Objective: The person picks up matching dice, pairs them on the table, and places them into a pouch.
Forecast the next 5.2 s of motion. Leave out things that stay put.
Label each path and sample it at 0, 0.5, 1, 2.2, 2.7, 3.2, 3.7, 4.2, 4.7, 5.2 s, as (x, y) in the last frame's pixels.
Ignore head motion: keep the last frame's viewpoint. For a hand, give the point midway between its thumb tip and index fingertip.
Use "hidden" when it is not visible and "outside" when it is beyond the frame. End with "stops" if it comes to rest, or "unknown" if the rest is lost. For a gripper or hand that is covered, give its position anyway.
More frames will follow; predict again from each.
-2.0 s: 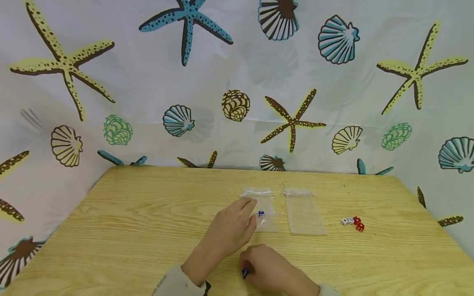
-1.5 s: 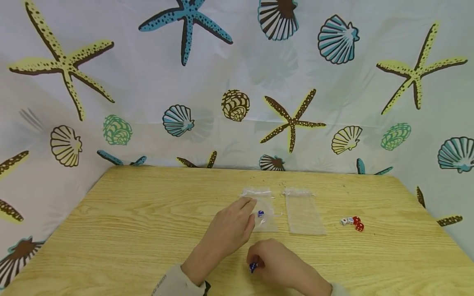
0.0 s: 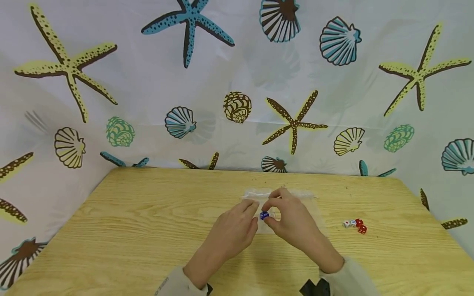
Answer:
blue die: (265, 215) (265, 221) (254, 219) (254, 229) (257, 232) (256, 238) (259, 241) (253, 239) (245, 233) (235, 229)
blue die: (262, 216) (263, 216) (262, 218) (263, 230) (266, 232) (266, 236) (269, 239) (263, 238) (255, 232) (245, 228)
sheer white drawstring pouch: (261, 212) (261, 214) (260, 214) (259, 216) (261, 217) (261, 222) (260, 224) (258, 223) (252, 219) (242, 216)
left hand: (244, 204) (244, 205) (241, 203) (231, 196) (226, 195) (223, 197) (217, 196) (212, 196) (205, 193) (193, 189)
right hand: (249, 209) (250, 209) (251, 209) (263, 199) (269, 196) (270, 196) (274, 197) (280, 198) (282, 197) (270, 194)

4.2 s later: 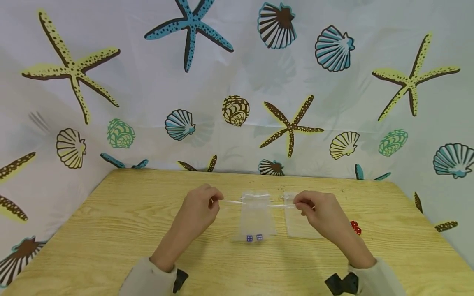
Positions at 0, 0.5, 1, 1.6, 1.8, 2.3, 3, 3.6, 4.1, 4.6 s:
blue die: (250, 238) (242, 233) (232, 229) (216, 231) (214, 230) (214, 224) (214, 223) (212, 225) (212, 225) hidden
blue die: (259, 238) (251, 232) (242, 228) (226, 229) (223, 228) stops
sheer white drawstring pouch: (254, 222) (248, 218) (239, 215) (219, 216) (216, 215) (215, 205) stops
left hand: (210, 196) (204, 193) (192, 190) (175, 185) (174, 185) (176, 182) (193, 203) (194, 209) (198, 205) (222, 200)
right hand: (277, 199) (279, 197) (267, 195) (249, 195) (245, 193) (240, 183) (220, 202) (218, 207) (227, 205) (249, 208)

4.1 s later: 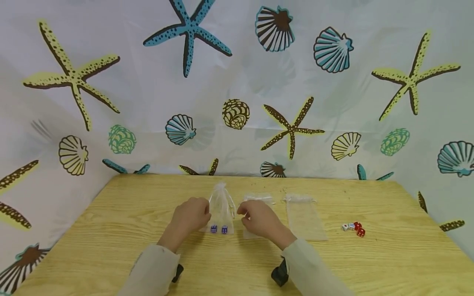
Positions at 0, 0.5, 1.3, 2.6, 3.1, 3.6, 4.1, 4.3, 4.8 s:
red die: (361, 233) (361, 233) (361, 233) (361, 233) (359, 232) (359, 231) (344, 231) (330, 234) (292, 251)
left hand: (199, 209) (223, 204) (243, 214) (233, 222) stops
right hand: (229, 209) (251, 212) (289, 215) (341, 227) (337, 225) (335, 226) (321, 226) (308, 229) (275, 243)

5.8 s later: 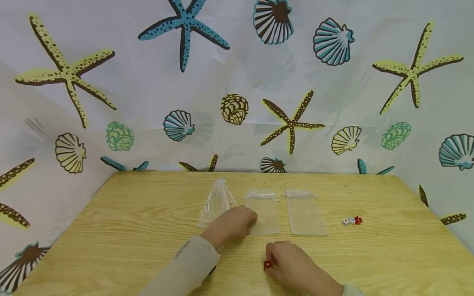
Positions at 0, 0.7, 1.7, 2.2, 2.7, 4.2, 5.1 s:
red die: (358, 220) (358, 220) (358, 220) (358, 220) (358, 218) (345, 222) (295, 246)
right hand: (253, 255) (271, 244) (325, 217) (333, 213) (333, 213) (320, 219) (275, 240)

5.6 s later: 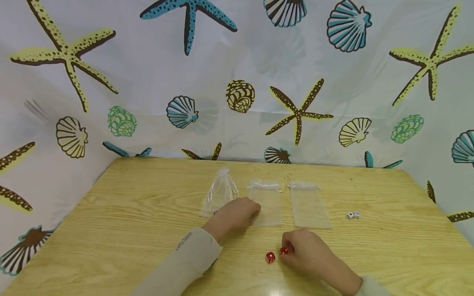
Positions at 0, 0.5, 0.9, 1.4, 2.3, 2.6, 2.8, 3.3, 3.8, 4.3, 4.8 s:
left hand: (238, 211) (238, 211) (239, 212) (238, 210) (239, 216) (240, 213) (241, 210) (239, 204) (238, 203) (242, 203) (248, 206)
right hand: (267, 244) (266, 246) (266, 248) (269, 240) (267, 203) (262, 193) (260, 188) (261, 188) (262, 184) stops

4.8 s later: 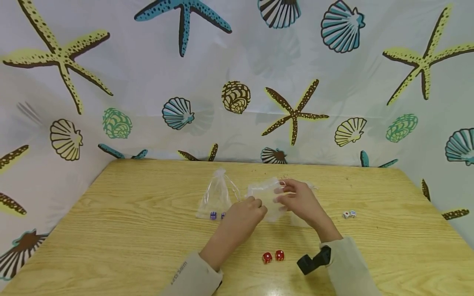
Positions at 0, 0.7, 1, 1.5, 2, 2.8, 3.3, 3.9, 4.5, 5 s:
left hand: (245, 207) (249, 197) (237, 180) (234, 182) (235, 184) (238, 184) (241, 188) (242, 184) (246, 189) (244, 189)
right hand: (260, 184) (265, 178) (265, 177) (260, 179) (260, 182) (258, 182) (258, 186) (256, 188) (250, 189) (249, 194)

